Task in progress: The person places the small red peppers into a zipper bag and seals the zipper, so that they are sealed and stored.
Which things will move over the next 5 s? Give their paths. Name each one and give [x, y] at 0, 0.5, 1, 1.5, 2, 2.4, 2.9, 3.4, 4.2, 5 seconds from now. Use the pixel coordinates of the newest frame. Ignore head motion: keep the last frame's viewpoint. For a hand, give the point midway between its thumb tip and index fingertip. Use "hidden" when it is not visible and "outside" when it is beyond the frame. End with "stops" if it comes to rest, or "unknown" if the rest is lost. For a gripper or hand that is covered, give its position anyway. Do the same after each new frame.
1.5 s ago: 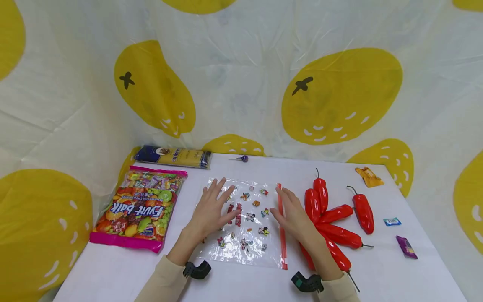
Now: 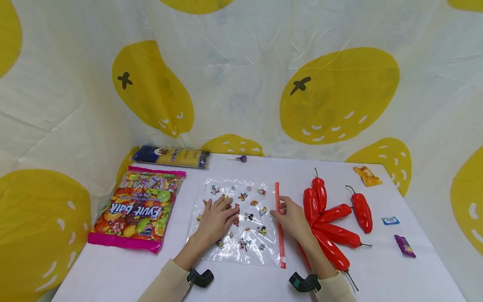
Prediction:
clear cartoon-print zipper bag: [239, 222] [237, 222] [235, 222] [236, 219] [237, 215] stops
small red pepper: [305, 253] [305, 253] [305, 253] [305, 253] [305, 253] [305, 253] [305, 253] [305, 253] [304, 247] [275, 207]
left hand: [242, 213] [240, 214] [238, 211] [238, 210] [231, 200] stops
right hand: [280, 207] [279, 207] [280, 204] [282, 206] [278, 209] [277, 209] [288, 204] [317, 221] [311, 259] [288, 214]

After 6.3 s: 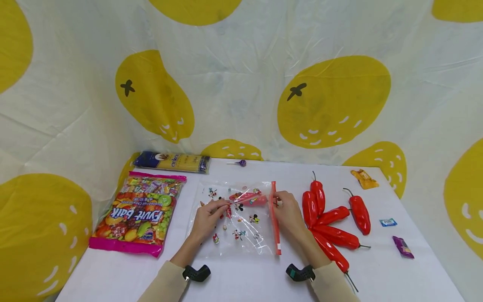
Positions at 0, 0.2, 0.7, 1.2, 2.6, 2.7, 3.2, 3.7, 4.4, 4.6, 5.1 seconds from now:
small red pepper: [331, 251] [331, 251] [331, 251] [328, 254] [280, 218] [274, 216] [253, 210] [248, 210] stops
right hand: [275, 201] [282, 203] [313, 220] [333, 247] [293, 224] [288, 222] [272, 213] [275, 212] [333, 223] [345, 231] [356, 246]

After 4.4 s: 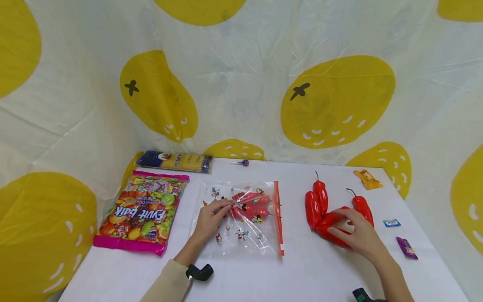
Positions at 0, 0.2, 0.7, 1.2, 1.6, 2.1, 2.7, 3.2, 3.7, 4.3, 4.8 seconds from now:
small red pepper: [336, 237] [336, 237] [341, 241] [319, 229] [290, 222] [263, 220] [255, 219] [251, 225] stops
small red pepper: [335, 215] [335, 215] [335, 215] [335, 215] [335, 215] [335, 215] [335, 215] [335, 215] [335, 215] [332, 218] [319, 213]
right hand: [336, 223] [348, 231] [359, 247] [337, 232] [309, 224] [278, 222] [279, 219] [308, 205] [342, 204] [344, 219] [335, 217]

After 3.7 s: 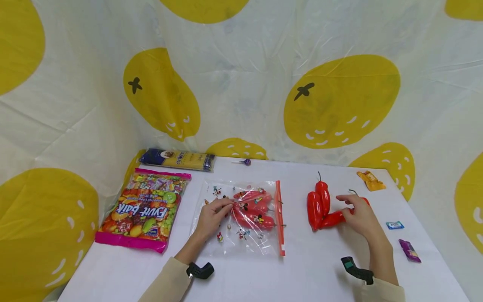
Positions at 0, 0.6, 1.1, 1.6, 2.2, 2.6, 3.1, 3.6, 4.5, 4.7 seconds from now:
small red pepper: [334, 219] [334, 219] [321, 214] [293, 217] [262, 219] [255, 219] [251, 218] stops
small red pepper: [314, 210] [314, 210] [314, 210] [314, 210] [314, 210] [314, 210] [314, 210] [314, 210] [310, 216] [311, 222]
right hand: [345, 205] [346, 220] [337, 218] [305, 222] [280, 227] [279, 229] [275, 228] [302, 207] [314, 203] [313, 204]

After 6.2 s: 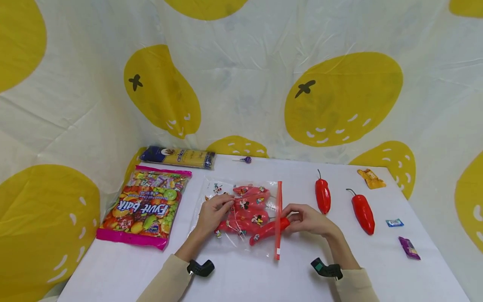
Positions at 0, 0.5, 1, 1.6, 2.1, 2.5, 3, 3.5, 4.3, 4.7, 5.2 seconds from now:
small red pepper: [270, 229] [268, 231] [254, 231] [244, 235] stops
small red pepper: [323, 195] [323, 195] [323, 195] [323, 195] [323, 195] [323, 197] [304, 198] [271, 194] [248, 193] stops
right hand: [289, 224] [290, 224] [277, 228] [270, 227] [311, 188] [329, 182] [320, 183] [294, 195] [279, 198] [321, 186] [363, 204]

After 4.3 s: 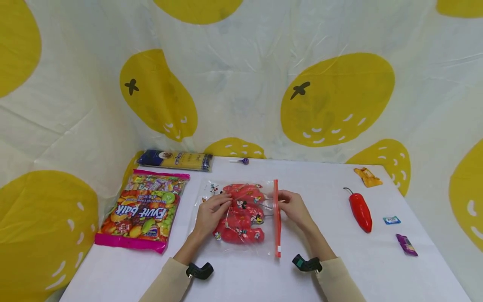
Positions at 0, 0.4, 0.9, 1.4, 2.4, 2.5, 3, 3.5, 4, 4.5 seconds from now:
clear cartoon-print zipper bag: [238, 217] [238, 218] [238, 218] [238, 218] [238, 218] [238, 218] [237, 221] [236, 220] [243, 216] [262, 200]
small red pepper: [361, 212] [361, 212] [358, 214] [318, 206] [253, 214] [248, 213] [247, 213] hidden hidden hidden
left hand: [234, 202] [235, 202] [235, 202] [235, 202] [235, 202] [235, 202] [241, 204] [284, 259] [284, 250] [217, 186]
right hand: [277, 199] [318, 186] [360, 202] [335, 192] [272, 214] [271, 217] [289, 194] [284, 187] [292, 184] [323, 176]

